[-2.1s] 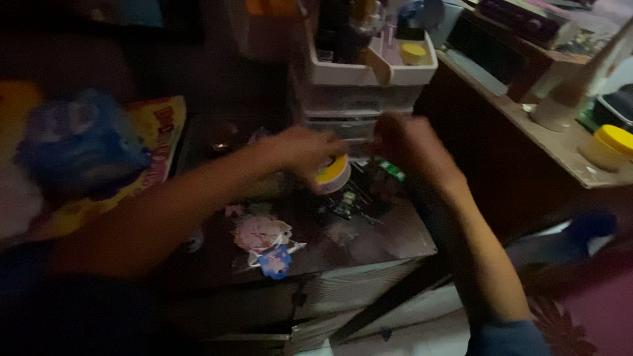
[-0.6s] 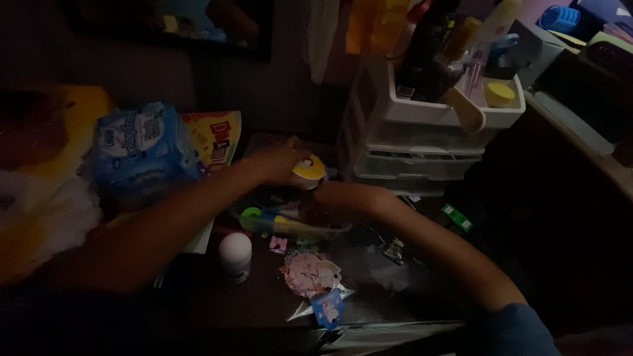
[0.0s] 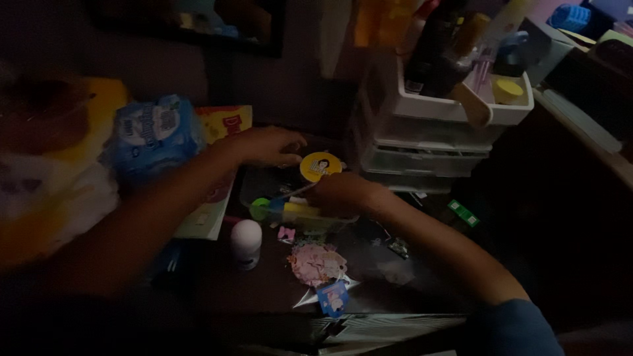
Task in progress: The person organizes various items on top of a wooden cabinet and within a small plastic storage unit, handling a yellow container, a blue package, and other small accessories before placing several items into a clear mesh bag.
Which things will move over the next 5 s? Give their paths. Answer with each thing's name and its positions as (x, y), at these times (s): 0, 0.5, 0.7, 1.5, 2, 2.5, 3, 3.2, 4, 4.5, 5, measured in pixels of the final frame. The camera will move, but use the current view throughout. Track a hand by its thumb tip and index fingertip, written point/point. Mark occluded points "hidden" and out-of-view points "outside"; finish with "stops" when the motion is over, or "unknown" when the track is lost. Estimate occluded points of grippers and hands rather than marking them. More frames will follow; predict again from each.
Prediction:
yellow-green cosmetic tube: (295, 211) (285, 153) (275, 164) (270, 158) (263, 163) (270, 163) stops
blue pen: hidden hidden hidden hidden hidden hidden outside (626, 264) (557, 226) (553, 230) (463, 225)
translucent plastic drawer: (410, 183) (410, 183) (410, 183) (410, 183) (410, 183) (410, 183) (410, 183) (410, 183) (388, 185) (384, 187) (397, 190)
left hand: (299, 162)/(300, 143) (267, 149)/(275, 138) (267, 167)/(254, 151) (269, 176)/(262, 144) (273, 136)/(261, 105) (390, 215)/(395, 201) (386, 190)/(389, 179) (416, 203)/(409, 193) (393, 177)/(394, 180) (396, 187)/(394, 185) (416, 188)/(406, 188)
right hand: (322, 212)/(316, 209) (303, 151)/(305, 139) (285, 152)/(263, 145) (273, 197)/(276, 191) (358, 153)/(357, 148) (530, 168)/(535, 163) (495, 167)/(500, 164) (481, 170)/(485, 168) (461, 178)/(457, 177) (462, 174)/(455, 174) (458, 182)/(451, 185)

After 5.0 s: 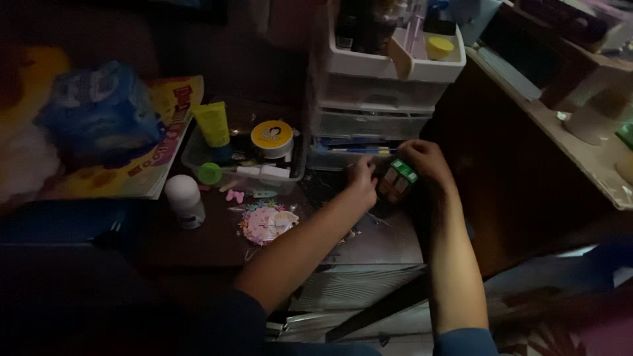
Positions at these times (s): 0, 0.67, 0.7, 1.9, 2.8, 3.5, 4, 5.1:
yellow-green cosmetic tube: (213, 127) (213, 127) (213, 127) (213, 127) (207, 126) (212, 81) (218, 89) (230, 100)
clear plastic tub: (243, 158) (243, 158) (243, 158) (243, 158) (238, 149) (236, 139) (233, 146) (233, 146)
translucent plastic drawer: (346, 157) (331, 160) (330, 160) (355, 148) (345, 145) stops
small jar with copper lid: hidden hidden hidden hidden (224, 117) (224, 117) hidden (253, 111)
left hand: (367, 157)/(362, 159) (345, 144)/(343, 160) (344, 143)/(346, 159) (325, 137)/(333, 152) (206, 129)/(200, 89) (203, 72)/(209, 61) (209, 82)/(216, 70) (227, 87)/(230, 83)
right hand: (403, 147)/(398, 151) (377, 158)/(384, 139) (371, 163)/(380, 141) (358, 151)/(369, 143) (288, 178)/(283, 168) (281, 168)/(282, 159) (225, 137)/(224, 126) (264, 142)/(252, 112)

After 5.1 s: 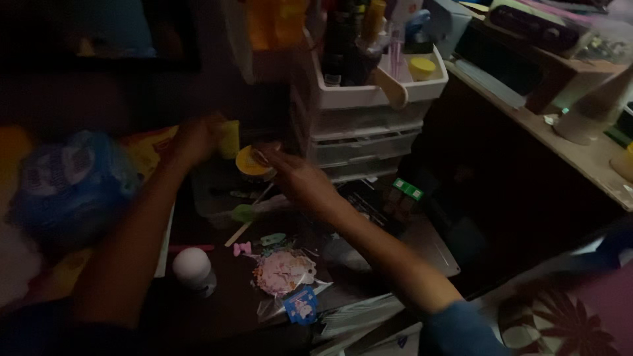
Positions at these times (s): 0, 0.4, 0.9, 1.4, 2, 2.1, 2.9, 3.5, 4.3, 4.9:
yellow-green cosmetic tube: (228, 139) (216, 146) (209, 150) (210, 144) (206, 152) stops
small green-topped box: (404, 198) (400, 196) (301, 143) (226, 140) (224, 145) stops
white roll-on deodorant: (195, 270) (195, 270) (195, 270) (195, 270) (195, 270) (195, 270) (217, 206) (225, 169) (234, 191) (234, 191)
pink bow hair clip: (242, 249) (242, 249) (242, 249) (242, 249) (242, 249) (242, 249) (242, 249) (242, 249) (243, 240) (252, 216)
left hand: (224, 127)/(224, 122) (215, 137)/(215, 127) (203, 139)/(200, 130) (203, 123)/(197, 127) (207, 125)/(196, 122) (204, 118)/(190, 110) (222, 133)/(227, 137) (229, 161)/(224, 135) (207, 147)/(203, 132) (242, 229)/(239, 230)
right hand: (277, 182)/(262, 154) (402, 199)/(412, 170) (304, 157)/(305, 131) (224, 143)/(242, 145) (227, 159)/(230, 137) (213, 184)/(217, 163) (226, 223)/(212, 191) (226, 173)/(227, 142) (259, 248)/(264, 242) (254, 183)/(255, 173)

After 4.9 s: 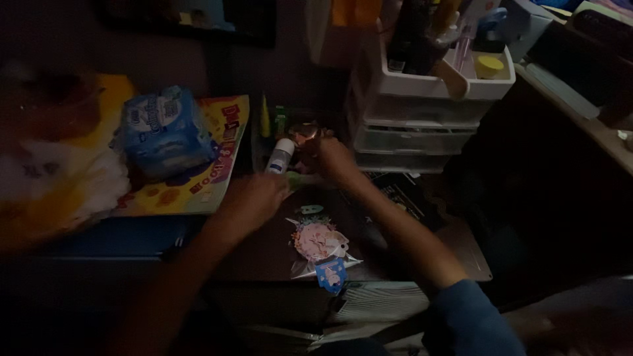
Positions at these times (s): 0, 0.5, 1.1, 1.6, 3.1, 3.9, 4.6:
pink bow hair clip: (295, 188) (304, 172) stops
clear bag of hair ties with blue tag: (320, 248) (320, 248) (320, 248) (320, 248) (320, 248) (320, 248) (317, 262)
left hand: (287, 192)/(284, 194) (249, 220)/(254, 213) (266, 214)/(270, 213) (280, 214)/(281, 213) (289, 227)/(286, 225) (275, 227)/(279, 216) (313, 350)/(315, 351)
right hand: (303, 157)/(305, 148) (285, 210)/(278, 202) (293, 214)/(279, 207) (301, 217)/(285, 208) (386, 205)/(378, 192) (385, 297)/(361, 245) (349, 303)/(325, 248)

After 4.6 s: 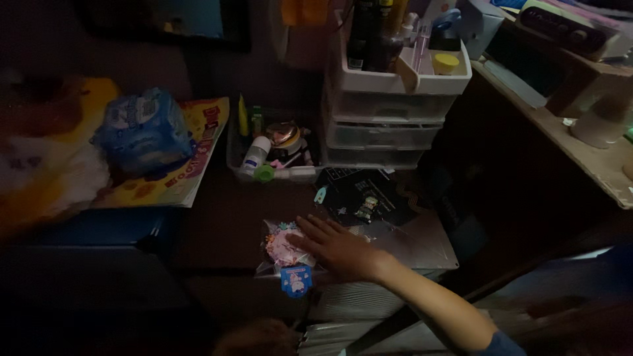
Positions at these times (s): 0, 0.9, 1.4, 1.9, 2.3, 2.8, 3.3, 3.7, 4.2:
clear bag of hair ties with blue tag: (290, 253) (307, 121) (308, 121) (310, 127) (310, 130) (310, 133) stops
blue sanitary pad package: (144, 133) (144, 133) (144, 133) (144, 133) (144, 133) (142, 136) (174, 130) (270, 233) (271, 222)
left hand: (282, 336)/(287, 339) (321, 128)/(322, 126) (310, 116)/(303, 102) (309, 128)/(288, 99) (153, 140)/(121, 114) (132, 145)/(120, 132) (178, 180)/(181, 176) (287, 290)/(247, 238) (350, 291)/(305, 240)
right hand: (312, 287)/(287, 235) (311, 128)/(326, 98) (308, 126)/(319, 105) (291, 147)/(303, 117) (238, 169)/(240, 122) (166, 150)/(167, 126) (190, 176)/(210, 132) (304, 267)/(311, 233) (327, 220)/(330, 187)

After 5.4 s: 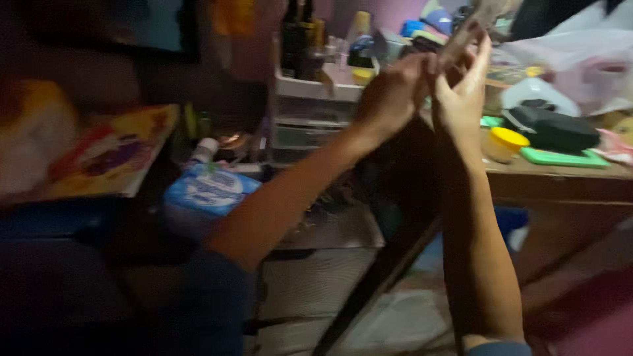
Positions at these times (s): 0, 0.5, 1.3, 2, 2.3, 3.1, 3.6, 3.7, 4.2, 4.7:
blue sanitary pad package: (210, 200) (210, 200) (210, 200) (210, 200) (210, 200) (210, 200) (205, 210) (213, 211) (287, 180) (493, 104)
white Nivea lotion tube: (461, 47) (175, 74) (192, 108) (193, 116) (191, 113) (186, 109) stops
left hand: (433, 79)/(435, 74) (187, 95)/(179, 94) (195, 124)/(185, 132) (197, 140)/(179, 138) (197, 134)/(180, 137) (198, 133)/(180, 144) (169, 128)/(160, 120) (158, 147)/(150, 142) (282, 204)/(250, 158) (482, 84)/(469, 41)
right hand: (432, 68)/(488, 34) (203, 97)/(215, 76) (216, 163)/(191, 151) (201, 161)/(189, 145) (203, 172)/(202, 149) (185, 188)/(184, 156) (230, 256)/(228, 193) (235, 257)/(240, 196) (294, 237)/(325, 186) (463, 140)/(516, 110)

